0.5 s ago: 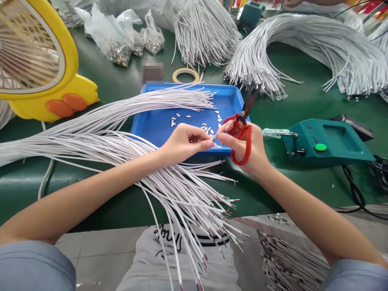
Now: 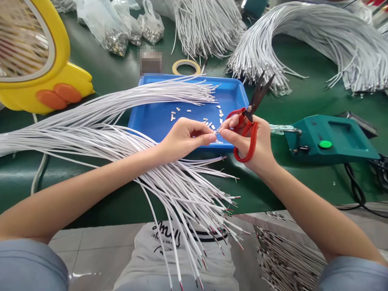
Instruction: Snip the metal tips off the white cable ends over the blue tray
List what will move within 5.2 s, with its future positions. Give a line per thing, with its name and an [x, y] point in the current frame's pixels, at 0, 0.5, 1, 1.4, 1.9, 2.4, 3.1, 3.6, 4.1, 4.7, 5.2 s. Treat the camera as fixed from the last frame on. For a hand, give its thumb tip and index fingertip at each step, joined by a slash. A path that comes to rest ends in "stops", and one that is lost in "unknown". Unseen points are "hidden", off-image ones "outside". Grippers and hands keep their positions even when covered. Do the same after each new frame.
red-handled scissors: [249, 116] [249, 118] [252, 120] [241, 129] [238, 129] [234, 126] [223, 130] [221, 132] [221, 134] [243, 122] [246, 128]
white cable: [216, 133] [214, 130] [216, 136] [212, 141] [211, 141] [208, 125] [206, 120] [208, 123] [209, 126] [212, 126] [215, 139]
left hand: [224, 142]/[214, 144] [218, 133]/[210, 142] [223, 147]/[212, 146] [222, 150]/[210, 147] [220, 151]/[206, 145] [212, 130]/[211, 134] [205, 122]/[209, 127] [208, 128]/[214, 129] [210, 130]/[213, 134] [216, 132]/[213, 133] [217, 143]/[214, 152]
right hand: [218, 132]/[231, 130] [222, 129]/[232, 130] [222, 133]/[231, 132] [215, 142]/[225, 140] [214, 138]/[225, 138] [218, 134]/[226, 133] [219, 137]/[222, 131] [214, 142]/[221, 138] [214, 144]/[229, 145] [224, 130]/[231, 128] [220, 139]/[230, 137]

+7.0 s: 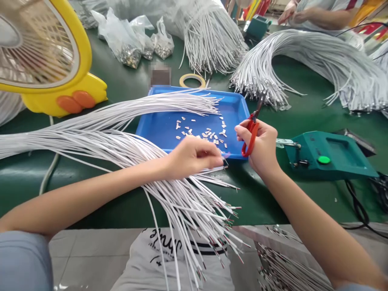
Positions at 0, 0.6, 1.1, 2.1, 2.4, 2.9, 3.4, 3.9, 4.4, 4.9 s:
red-handled scissors: [253, 124] [257, 120] [258, 120] [253, 124] [252, 131] [248, 133] [242, 135] [247, 129] [241, 133] [245, 136]
white cable: hidden hidden hidden [214, 135] [219, 140] [219, 143] [215, 145] [216, 144] [216, 146] [217, 150]
left hand: [224, 160]/[219, 165] [178, 112]/[176, 116] [162, 99]/[164, 101] [224, 144]/[222, 157] [222, 144]/[223, 154] [219, 151]/[216, 152] [217, 149]/[218, 147] [213, 149]/[218, 152] [216, 152]/[215, 152] [214, 154]/[217, 158]
right hand: [236, 127]/[240, 130] [238, 125]/[243, 126] [241, 124]/[244, 127] [232, 130]/[238, 131] [227, 139]/[231, 137] [223, 142]/[230, 141] [220, 144]/[228, 144] [222, 142]/[228, 141] [217, 147]/[225, 144] [218, 150]/[229, 145]

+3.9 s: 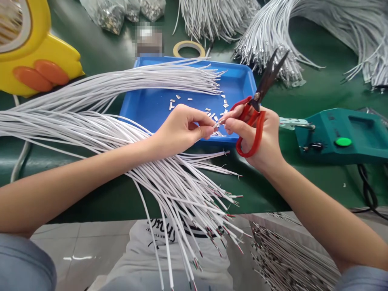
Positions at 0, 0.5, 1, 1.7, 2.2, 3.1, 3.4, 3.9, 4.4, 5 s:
red-handled scissors: [256, 103] [247, 109] [254, 111] [251, 113] [255, 111] [247, 114] [246, 115] [231, 119] [227, 122] [227, 125]
white cable: [216, 125] [215, 127] [217, 132] [216, 131] [217, 133] [215, 133] [214, 132] [212, 113] [211, 110] [213, 115]
left hand: [212, 131]/[217, 135] [216, 135]/[214, 135] [213, 138]/[216, 142] [216, 137]/[215, 138] [213, 137]/[217, 142] [216, 138]/[214, 138] [216, 137]/[211, 136] [212, 121]/[215, 124] [209, 117]/[216, 118] [212, 123]/[221, 124]
right hand: [223, 123]/[230, 121] [216, 128]/[226, 124] [218, 131]/[231, 125] [219, 129]/[232, 127] [222, 128]/[233, 128] [214, 132]/[229, 129] [215, 129]/[227, 128] [215, 131]/[233, 127] [218, 132]/[234, 130] [218, 138]/[233, 134]

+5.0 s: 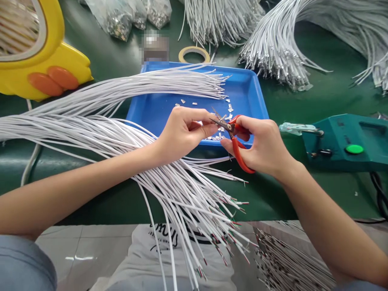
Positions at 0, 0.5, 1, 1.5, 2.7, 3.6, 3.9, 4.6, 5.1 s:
red-handled scissors: [232, 131] [263, 112] [261, 130] [262, 129] [265, 118] [274, 99] [273, 101] [275, 99] [278, 99]
white cable: [219, 122] [224, 123] [224, 136] [224, 135] [223, 127] hidden hidden hidden hidden
left hand: [218, 129]/[227, 131] [220, 129]/[222, 132] [224, 141]/[223, 143] [223, 137]/[215, 138] [222, 134]/[218, 136] [200, 119]/[199, 125] [160, 91]/[161, 94] [155, 86]/[158, 89] [163, 79]/[164, 83]
right hand: [223, 144]/[239, 141] [235, 121]/[248, 123] [227, 137]/[243, 140] [224, 139]/[240, 142] [233, 125]/[244, 128] [250, 106]/[256, 108] [249, 106]/[255, 109] [249, 107]/[256, 110] [249, 106]/[258, 109]

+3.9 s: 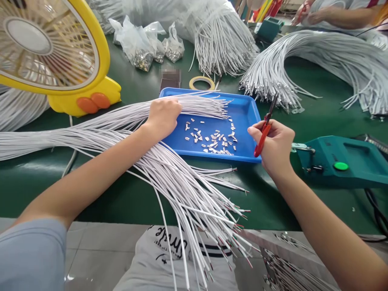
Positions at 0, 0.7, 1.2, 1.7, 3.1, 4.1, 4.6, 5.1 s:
red-handled scissors: [266, 125] [267, 125] [269, 125] [275, 123] [252, 140] [256, 136] [258, 138] [261, 137]
white cable: hidden hidden hidden [263, 208] [226, 147] stops
left hand: [176, 113]/[176, 114] [172, 109]/[173, 110] [179, 105]/[179, 106] [252, 208]/[256, 216] [231, 155]/[228, 153] [231, 158]/[226, 156] [230, 158]/[228, 156] [229, 154]/[228, 157]
right hand: [247, 128]/[252, 130] [248, 129]/[253, 132] [247, 128]/[255, 131] [255, 126]/[260, 129] [227, 150]/[239, 148] [231, 147]/[239, 145] [233, 146]/[242, 145] [234, 145]/[243, 145]

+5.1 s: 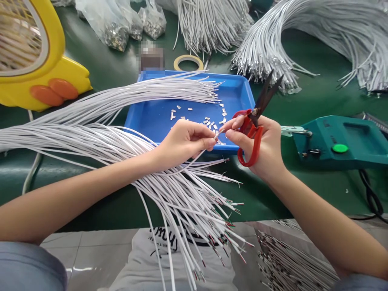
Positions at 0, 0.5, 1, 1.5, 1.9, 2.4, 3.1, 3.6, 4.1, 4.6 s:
red-handled scissors: [256, 118] [252, 119] [250, 120] [231, 130] [224, 132] [222, 133] [238, 123] [253, 128] [252, 124] [251, 124]
white cable: [216, 136] [217, 137] [215, 137] [206, 120] [205, 120] [207, 126] [209, 121] [219, 139] stops
left hand: [218, 142]/[218, 146] [218, 144]/[216, 146] [216, 142]/[216, 145] [210, 124]/[211, 126] [210, 123]/[212, 125] [212, 128]/[220, 127] [212, 125]/[211, 127] [223, 144]/[221, 144] [222, 148]/[223, 145] [220, 147]/[221, 147]
right hand: [224, 131]/[235, 130] [219, 134]/[231, 131] [220, 133]/[230, 131] [214, 140]/[229, 137] [216, 142]/[231, 142] [216, 143]/[231, 142] [222, 132]/[235, 133] [224, 136]/[235, 136] [220, 138]/[233, 135] [220, 138]/[234, 136]

